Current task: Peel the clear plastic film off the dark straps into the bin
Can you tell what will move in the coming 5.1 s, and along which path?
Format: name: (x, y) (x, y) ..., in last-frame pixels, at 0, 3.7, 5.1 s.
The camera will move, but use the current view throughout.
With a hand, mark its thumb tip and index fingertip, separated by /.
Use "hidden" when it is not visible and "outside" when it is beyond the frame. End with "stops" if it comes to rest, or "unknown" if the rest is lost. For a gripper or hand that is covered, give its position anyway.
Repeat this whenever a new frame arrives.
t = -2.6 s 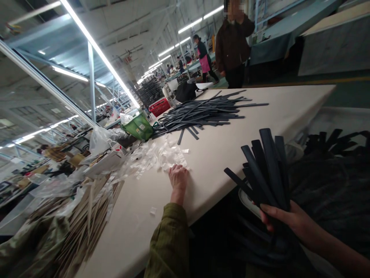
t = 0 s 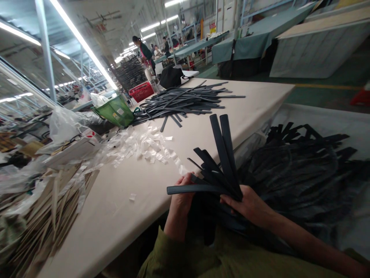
bundle of dark straps: (231, 188) (244, 193) hidden
clear plastic sleeve: (180, 166) (158, 188) (215, 269)
dark strap: hidden (174, 193) (220, 273)
left hand: (193, 174)/(195, 176) (204, 205)/(207, 206) (197, 187)/(203, 183)
right hand: (219, 195)/(223, 202) (238, 201)/(237, 201) unknown

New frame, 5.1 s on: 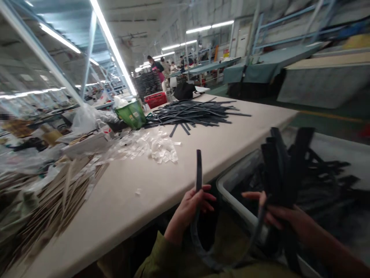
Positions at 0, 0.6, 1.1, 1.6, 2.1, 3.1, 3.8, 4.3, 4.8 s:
bundle of dark straps: hidden (270, 193) outside (361, 180) outside (316, 169) (217, 190) (228, 180) (216, 179)
clear plastic sleeve: (211, 261) (241, 224) (281, 205) (289, 180) (301, 186) hidden hidden hidden hidden
dark strap: (215, 265) (244, 202) (292, 203) (297, 180) (323, 185) hidden hidden hidden hidden
clear plastic sleeve: hidden hidden hidden hidden hidden hidden hidden (171, 155) (167, 164)
left hand: (201, 187)/(206, 185) (246, 210)/(249, 217) (237, 215)/(236, 204) (226, 221)/(222, 209) (226, 226)/(226, 218) (226, 205)/(226, 201) (205, 187)/(204, 190) (178, 168)/(178, 167) (166, 177)/(168, 180)

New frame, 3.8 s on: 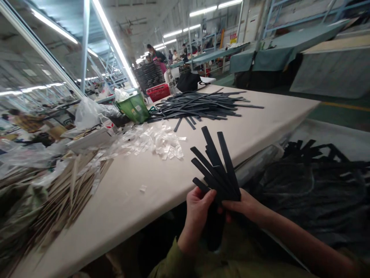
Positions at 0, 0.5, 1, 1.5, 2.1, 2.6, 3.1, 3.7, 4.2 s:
bundle of dark straps: (228, 192) (240, 180) (227, 179) (214, 178) (210, 184) (227, 200) (228, 222) (222, 215) (222, 215)
clear plastic sleeve: hidden (177, 152) (173, 162) (190, 187) (205, 201) (178, 225) (181, 220) (177, 222) (184, 221)
dark strap: hidden hidden hidden hidden hidden (205, 204) (206, 232) (201, 225) (195, 224)
left hand: (215, 188)/(214, 191) (184, 165)/(184, 164) (172, 175)/(173, 177) (186, 191)/(186, 193) (210, 210)/(210, 216) (181, 243)/(181, 245) (185, 221)/(187, 221) (189, 221)/(190, 225) (194, 221)/(191, 223)
right hand: (221, 203)/(220, 208) (228, 186)/(229, 196) unknown

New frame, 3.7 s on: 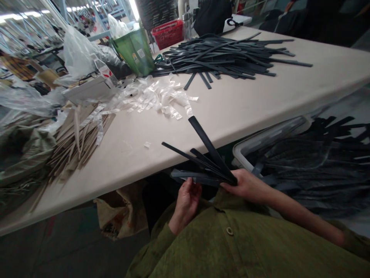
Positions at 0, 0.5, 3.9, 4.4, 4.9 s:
bundle of dark straps: (225, 176) (225, 176) hidden (218, 182) (234, 174)

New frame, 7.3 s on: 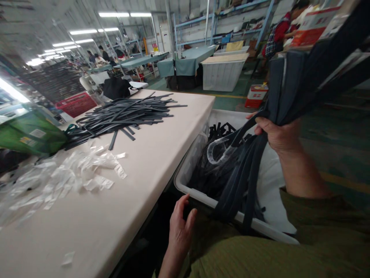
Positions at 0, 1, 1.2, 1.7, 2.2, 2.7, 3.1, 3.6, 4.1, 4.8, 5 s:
bundle of dark straps: (272, 124) (223, 156) (198, 174) (195, 186) (198, 182) (152, 190) (150, 189) (167, 185) (189, 201) stops
clear plastic sleeve: hidden hidden hidden (110, 170) (118, 173) (137, 216) (148, 215) (137, 205) (132, 196) (135, 202) (126, 201)
dark strap: hidden hidden hidden hidden hidden hidden hidden (145, 194) (168, 213) (169, 208) (169, 208)
left hand: (193, 209)/(189, 196) (182, 216)/(179, 207) (179, 210)/(178, 199) (144, 192)/(149, 190) (130, 185)/(133, 188) (145, 218)/(150, 214) (145, 220)/(146, 214) (148, 205)/(150, 212) (143, 200)/(146, 203) (148, 203)/(150, 203) (146, 203)/(146, 205)
right hand: (253, 118)/(254, 119) (209, 157)/(208, 156) (188, 183)/(190, 184) (191, 195)/(197, 204) (190, 188)/(192, 203) (144, 209)/(148, 206) (145, 205)/(150, 205) (157, 201)/(164, 208) (179, 218)/(188, 219) (179, 214)/(187, 217) (180, 214)/(188, 217)

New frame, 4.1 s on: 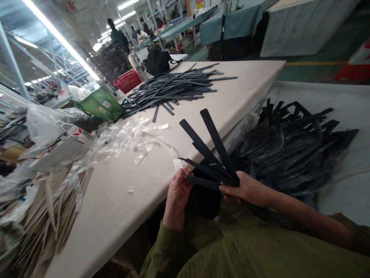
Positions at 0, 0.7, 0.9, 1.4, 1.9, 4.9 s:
clear plastic sleeve: (176, 160) (177, 166) (170, 164) (176, 166) (173, 167) (159, 179)
dark strap: (205, 183) (206, 180) (206, 180) (208, 179) (204, 180) (177, 181)
left hand: (182, 167)/(184, 170) (186, 171)/(187, 171) (183, 170)/(184, 172) (184, 169)/(186, 171) (195, 175)/(195, 177) (208, 192)/(208, 194)
right hand: (218, 190)/(226, 194) (217, 187)/(224, 192) (218, 188)/(225, 193) (220, 185)/(226, 192) (217, 186)/(220, 189) (224, 195)/(227, 200)

